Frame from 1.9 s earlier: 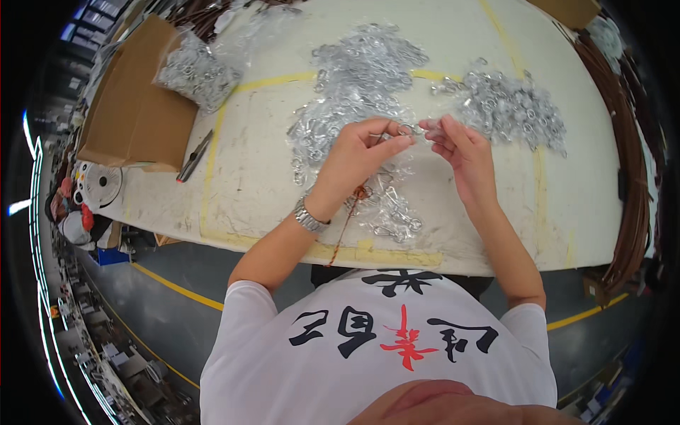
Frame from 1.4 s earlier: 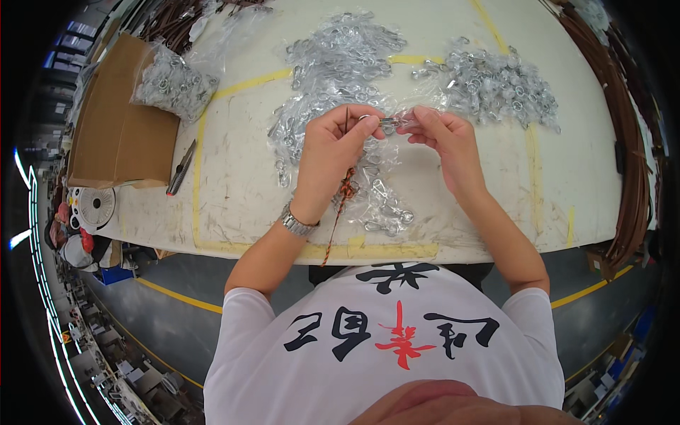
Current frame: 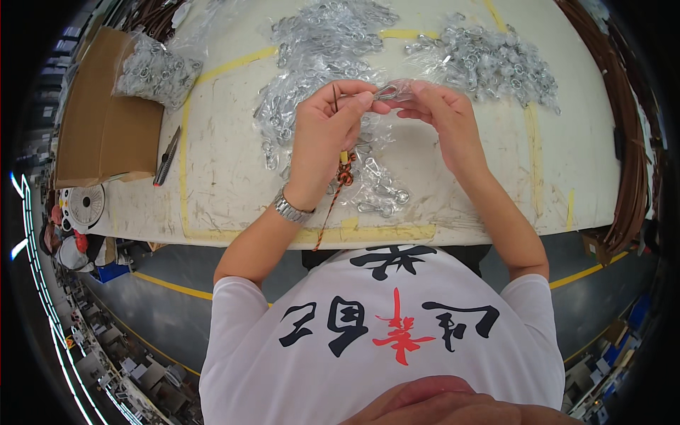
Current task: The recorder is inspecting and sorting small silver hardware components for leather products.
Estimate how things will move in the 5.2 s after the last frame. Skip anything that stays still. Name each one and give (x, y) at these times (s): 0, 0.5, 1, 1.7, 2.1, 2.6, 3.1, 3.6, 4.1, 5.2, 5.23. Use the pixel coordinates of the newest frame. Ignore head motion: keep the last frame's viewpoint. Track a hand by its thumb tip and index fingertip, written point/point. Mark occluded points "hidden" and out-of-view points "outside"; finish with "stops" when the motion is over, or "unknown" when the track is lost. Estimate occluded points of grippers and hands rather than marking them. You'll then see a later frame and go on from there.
yellow-handled pointed tool with braided cord: (344, 155) (350, 159) (340, 159) (330, 157) (326, 162) (333, 150) (332, 170) (332, 176) (321, 157) stops
silver snap hook in clear plastic: (388, 93) (386, 96) (396, 104) (388, 110) (380, 120) (380, 108) (376, 117) (382, 129) (394, 115) hidden hidden
left hand: (369, 95)/(375, 91) (374, 98)/(376, 86) (377, 107)/(387, 93) (379, 111)/(383, 98) (369, 102)/(366, 107) (344, 81)/(362, 93) (374, 108)/(371, 109) (379, 123)/(383, 120) (355, 95)/(363, 84) (349, 79)/(363, 82) (349, 78)/(363, 81)
right hand: (419, 82)/(396, 86) (408, 86)/(390, 90) (403, 93)/(384, 100) (395, 105)/(383, 120) (387, 114)/(372, 124) (391, 109)/(375, 121) (383, 126)/(374, 135) (404, 123)/(383, 143) (403, 112)/(391, 121) (385, 31)/(383, 17) (378, 32)/(377, 20)

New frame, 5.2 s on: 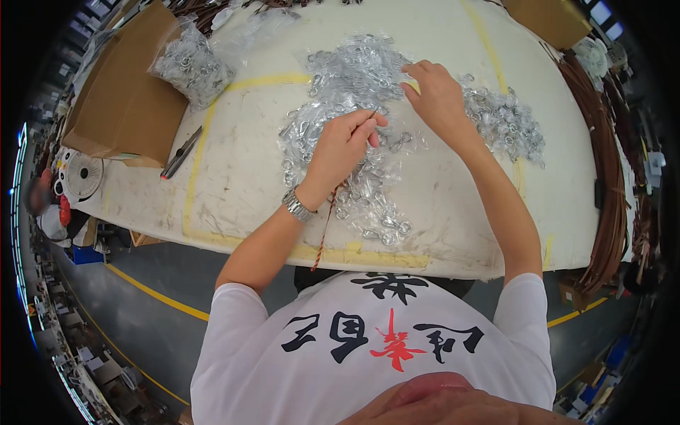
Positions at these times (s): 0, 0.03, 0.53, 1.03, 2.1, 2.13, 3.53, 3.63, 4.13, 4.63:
yellow-handled pointed tool with braided cord: (339, 186) (339, 184) (329, 118) (345, 179) (326, 228) (324, 228) (324, 238) (326, 230) (345, 193) (352, 178)
silver snap hook in clear plastic: hidden hidden (396, 77) (396, 146) (416, 146) (413, 147) (410, 154) (402, 148) (399, 136) (397, 140)
left hand: (374, 120)/(385, 125) (374, 119)/(385, 124) (352, 98)/(358, 93) (382, 141)/(374, 154) (400, 146)/(395, 164) (401, 148)/(397, 165) (405, 157)/(406, 167) (399, 151)/(401, 162) (392, 137)/(394, 145) (383, 130)/(389, 131)
right hand: (408, 83)/(408, 71) (401, 83)/(402, 72) (397, 80)/(400, 89) (405, 151)/(404, 166) (431, 139)/(420, 144) (428, 140)/(417, 145) (422, 139)/(404, 142) (416, 136)/(399, 139) (426, 129)/(412, 132) (425, 127)/(407, 131)

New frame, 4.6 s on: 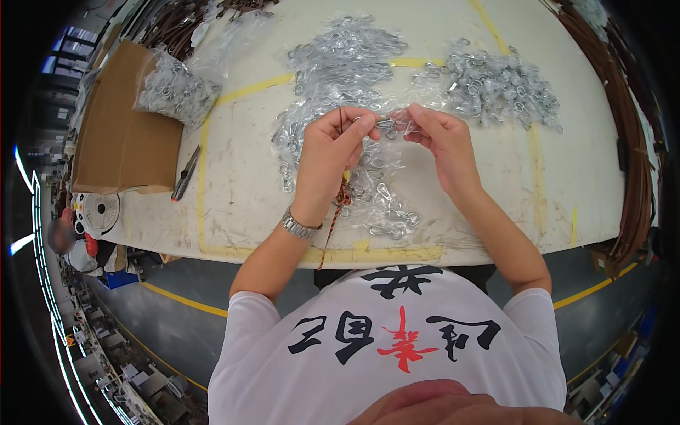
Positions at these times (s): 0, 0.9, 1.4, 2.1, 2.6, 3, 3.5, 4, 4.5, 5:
yellow-handled pointed tool with braided cord: (346, 175) (358, 184) (333, 231) (339, 212) (345, 207) (343, 179) (336, 217) (359, 209) (348, 214) (353, 195)
silver snap hook in clear plastic: (389, 125) (389, 122) (401, 124) (392, 128) (404, 126) (405, 127) (406, 138) (403, 138) (398, 127) hidden
left hand: (371, 118)/(378, 118) (376, 124)/(378, 113) (399, 134)/(405, 120) (389, 130)/(382, 133) (392, 125)/(390, 128) (354, 104)/(362, 101) (389, 148)/(404, 126) (399, 149)/(414, 125) (387, 135)/(400, 121) (379, 122)/(394, 128)
right hand: (417, 107)/(399, 113) (413, 112)/(392, 111) (404, 123)/(395, 104) (401, 138)/(390, 123) (408, 134)/(402, 129) (418, 124)/(411, 128) (414, 139)/(403, 136) (411, 141)/(399, 137) (418, 129)/(411, 120) (391, 64)/(389, 57)

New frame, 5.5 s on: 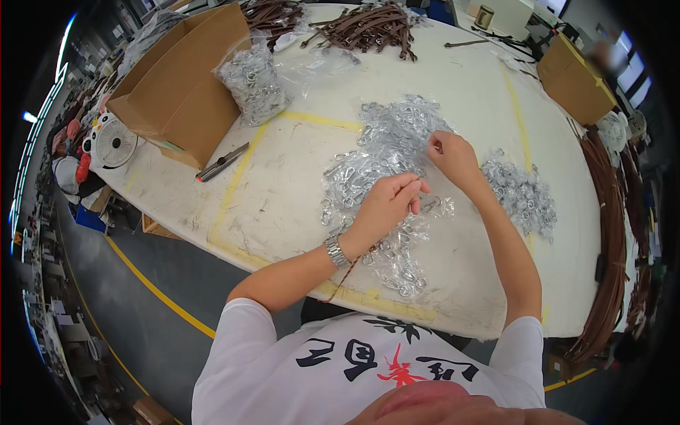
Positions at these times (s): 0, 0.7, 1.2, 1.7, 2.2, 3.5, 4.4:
yellow-handled pointed tool with braided cord: (373, 246) (354, 222) (363, 235) (371, 240) (366, 246) (381, 242) (380, 243)
silver snap hook in clear plastic: (433, 147) (411, 177) (421, 210) (424, 209) (422, 219) (435, 198) (427, 208)
left hand: (418, 184)/(427, 192) (405, 166)/(402, 171) (423, 191)/(418, 195) (419, 186)/(416, 196) (421, 202)/(419, 205) (426, 196)/(425, 210) (427, 198)/(421, 211)
right hand: (432, 148)/(437, 148) (422, 181)/(415, 181) (423, 216)/(426, 227) (436, 212)/(425, 223) (427, 218)/(418, 227) (454, 195)/(439, 192) (443, 202)/(436, 201)

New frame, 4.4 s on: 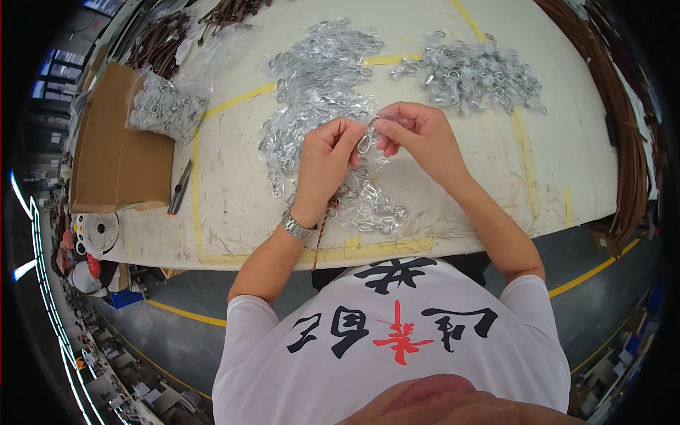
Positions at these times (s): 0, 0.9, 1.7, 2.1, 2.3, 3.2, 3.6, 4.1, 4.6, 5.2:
yellow-handled pointed tool with braided cord: (335, 197) (341, 210) (343, 224) (349, 189) (347, 193) (340, 206) (348, 197) (322, 198) (330, 200) (335, 205)
silver snap hook in clear plastic: (368, 136) (393, 142) (412, 119) (387, 130) (391, 133) (373, 134) (371, 134) (375, 140) (363, 140) (359, 138)
left hand: (362, 125)/(365, 141) (385, 136)/(372, 138) (399, 132)/(402, 145) (381, 139)/(391, 142) (382, 147)/(391, 143) (383, 145)/(386, 150) (384, 147)/(387, 157) (370, 137)/(375, 132) (364, 136)/(358, 139) (357, 131)/(361, 128)
right hand: (380, 122)/(375, 123) (383, 155)/(379, 165) (422, 98)/(393, 103) (400, 96)/(366, 106) (405, 94)/(369, 103) (385, 121)/(364, 133) (382, 123)/(367, 136) (383, 135)/(376, 155) (376, 139)/(365, 152) (369, 149)/(362, 142)

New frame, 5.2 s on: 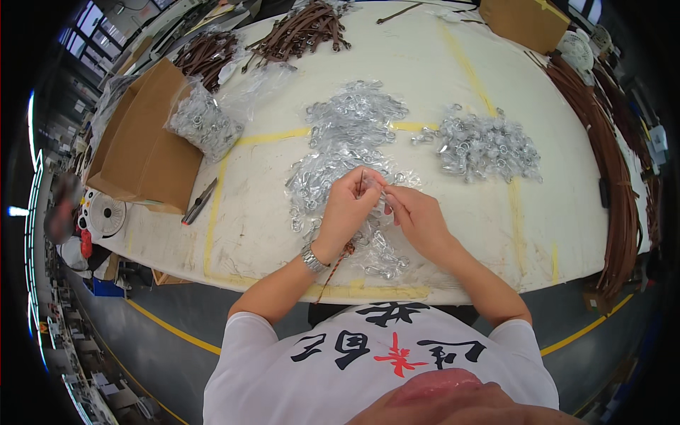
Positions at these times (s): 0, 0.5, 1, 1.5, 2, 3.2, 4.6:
yellow-handled pointed tool with braided cord: (350, 244) (349, 239) (346, 232) (335, 252) (338, 248) (346, 242) (329, 251)
silver snap hook in clear plastic: (380, 190) (387, 195) (394, 181) (391, 194) (394, 196) (433, 159) hidden
right hand: (388, 201)/(382, 194) (396, 204)/(391, 196) (407, 189)/(402, 181) (398, 198)/(393, 190) (403, 196)/(395, 206) (435, 171)/(433, 162) (400, 178)/(393, 178)

